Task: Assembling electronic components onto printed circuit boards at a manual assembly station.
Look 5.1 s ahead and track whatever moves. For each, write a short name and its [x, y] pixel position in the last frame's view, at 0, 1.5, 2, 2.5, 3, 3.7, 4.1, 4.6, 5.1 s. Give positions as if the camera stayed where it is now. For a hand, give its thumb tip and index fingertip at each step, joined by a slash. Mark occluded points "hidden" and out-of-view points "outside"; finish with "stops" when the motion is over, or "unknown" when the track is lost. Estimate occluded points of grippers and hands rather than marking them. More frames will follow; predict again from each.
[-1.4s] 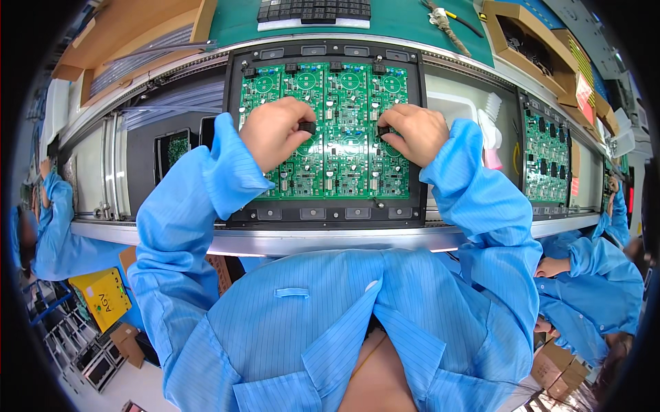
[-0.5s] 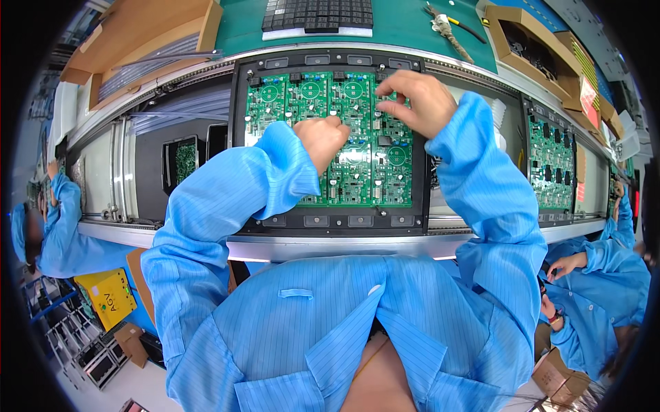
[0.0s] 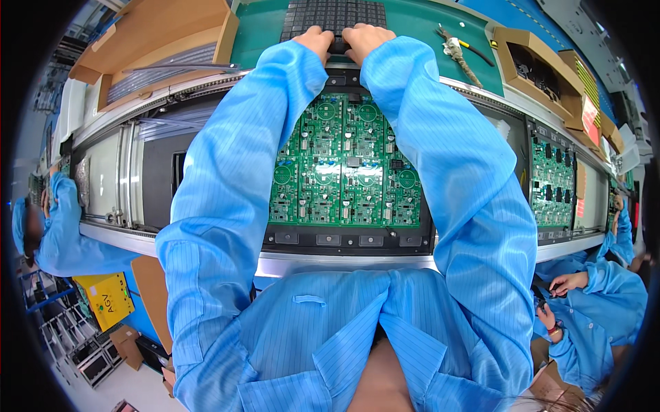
left hand: [320, 55]/[327, 42] [262, 163]/[268, 151] [199, 182]/[197, 173] [204, 178]/[205, 173] [191, 166]/[191, 162] [385, 114]/[385, 113] [384, 110]/[383, 111] stops
right hand: [353, 50]/[351, 41] [381, 173]/[372, 157] [452, 157]/[451, 149] [444, 160]/[441, 153] [442, 158]/[439, 150] [412, 175]/[410, 164] [415, 176]/[411, 167] [416, 168]/[412, 164] [446, 148]/[444, 137]

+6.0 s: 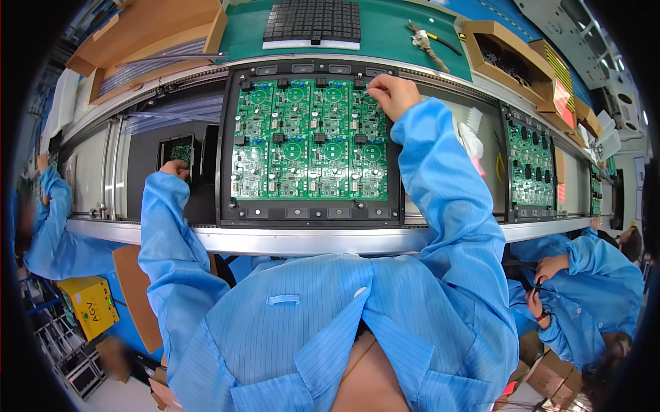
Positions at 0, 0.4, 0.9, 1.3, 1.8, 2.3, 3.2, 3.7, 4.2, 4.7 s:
left hand: [185, 172]/[184, 170] [184, 169]/[183, 170] [182, 169]/[182, 170] [181, 171]/[181, 171] [230, 131]/[231, 130] [201, 151]/[203, 148] [147, 155]/[149, 148] [301, 113]/[300, 108] [314, 96]/[312, 95] [316, 95]/[316, 94]
right hand: [373, 95]/[372, 94] [369, 92]/[369, 90] [368, 94]/[367, 91] [363, 97]/[363, 91] [547, 387]/outside unknown

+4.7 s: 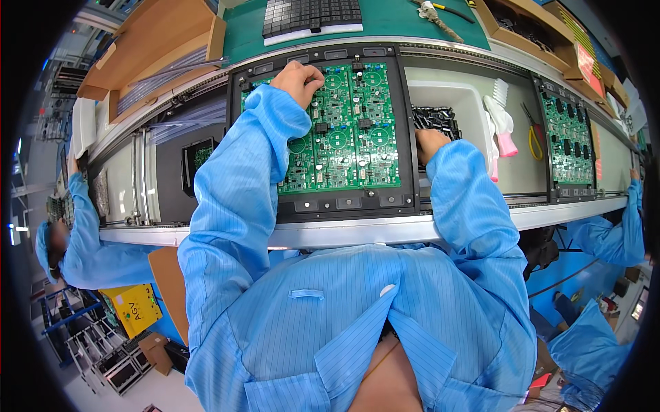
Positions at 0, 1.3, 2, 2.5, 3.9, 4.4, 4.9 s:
small black cylindrical capacitor: hidden [327, 73] [326, 76] hidden [294, 113] [323, 75] [331, 78]
left hand: [317, 83]/[318, 82] [215, 167]/[217, 165] [215, 161]/[213, 164] [229, 117]/[231, 114] [294, 114]/[300, 123] [280, 110]/[286, 112] [275, 113]/[280, 114]
right hand: [416, 150]/[416, 144] [339, 73]/[335, 67] [338, 77]/[339, 75] [337, 78]/[338, 77] [309, 113]/[307, 107] [337, 76]/[336, 72] [343, 75]/[343, 72]

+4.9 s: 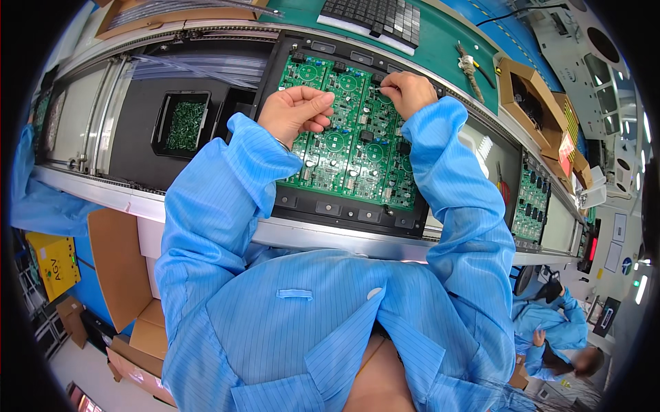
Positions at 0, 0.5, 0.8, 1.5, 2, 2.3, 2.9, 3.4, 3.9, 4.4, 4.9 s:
small black cylindrical capacitor: hidden hidden hidden hidden hidden hidden hidden [449, 145] [371, 89] [340, 76] [339, 77]
left hand: [329, 99]/[326, 100] [328, 100]/[326, 101] [327, 101]/[324, 101] [325, 87]/[327, 82] [333, 77]/[330, 78] [331, 77]/[328, 78] [327, 85]/[330, 79] [193, 104]/[190, 104] [195, 108]/[194, 103] [184, 121]/[183, 119] [182, 119]/[180, 118]
right hand: [387, 90]/[386, 86] [385, 89]/[384, 84] [382, 88]/[382, 84] [449, 141]/[450, 141] [410, 174]/[413, 174] [411, 172]/[413, 171] [420, 164]/[422, 158] [456, 141]/[449, 132] [376, 90]/[372, 82] [348, 77]/[346, 72] [348, 79]/[348, 75]

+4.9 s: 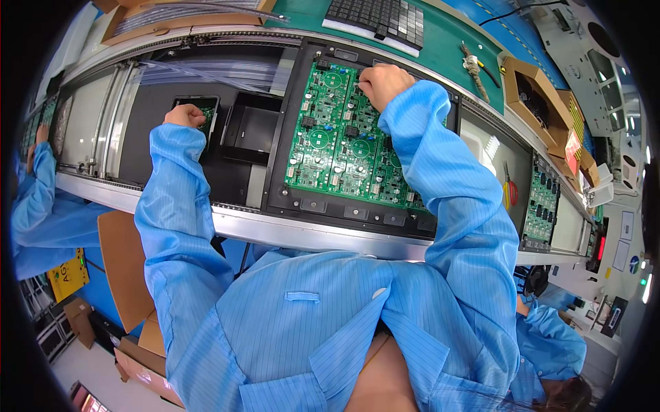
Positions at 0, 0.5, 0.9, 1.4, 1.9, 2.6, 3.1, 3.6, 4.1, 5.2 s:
small black cylindrical capacitor: hidden hidden hidden hidden hidden [425, 116] [327, 73] [321, 73] hidden [316, 73]
left hand: [198, 124]/[197, 123] [283, 81]/[285, 77] [313, 75]/[315, 74] [315, 77]/[315, 77] [317, 77]/[318, 78] [192, 122]/[192, 114] [190, 137]/[192, 134] [190, 132]/[194, 129] [190, 130]/[191, 127] [291, 123]/[290, 110]
right hand: [368, 86]/[368, 81] [454, 166]/[455, 165] [439, 178]/[436, 175] [435, 171]/[428, 171] [450, 178]/[449, 172] [423, 127]/[418, 107] [339, 76]/[335, 70] [337, 77]/[333, 77] [336, 77]/[331, 78] [444, 141]/[448, 160]

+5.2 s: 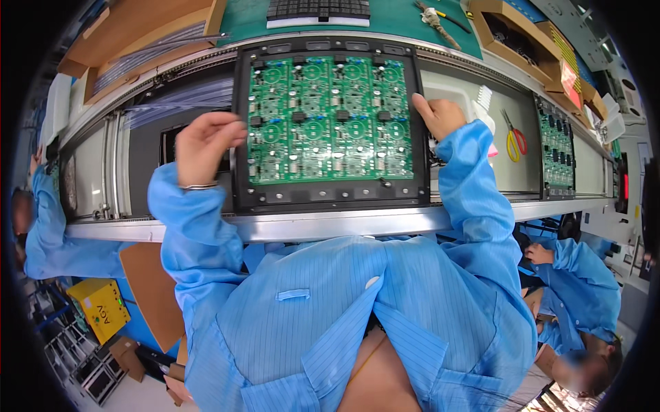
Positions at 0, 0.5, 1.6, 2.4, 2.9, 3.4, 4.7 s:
small black cylindrical capacitor: hidden hidden hidden [428, 122] [388, 128] [380, 130] [379, 128]
left hand: [237, 128]/[235, 117] [374, 137]/[374, 132] [375, 133]/[377, 132] [248, 125]/[242, 114] [194, 168]/[194, 163] [192, 165]/[193, 161] [331, 132]/[331, 132]
right hand: [415, 100]/[430, 119] [408, 138]/[407, 132] [419, 126]/[415, 120] [436, 128]/[431, 117] [399, 131]/[394, 126] [393, 128]/[384, 124] [411, 149]/[413, 142]

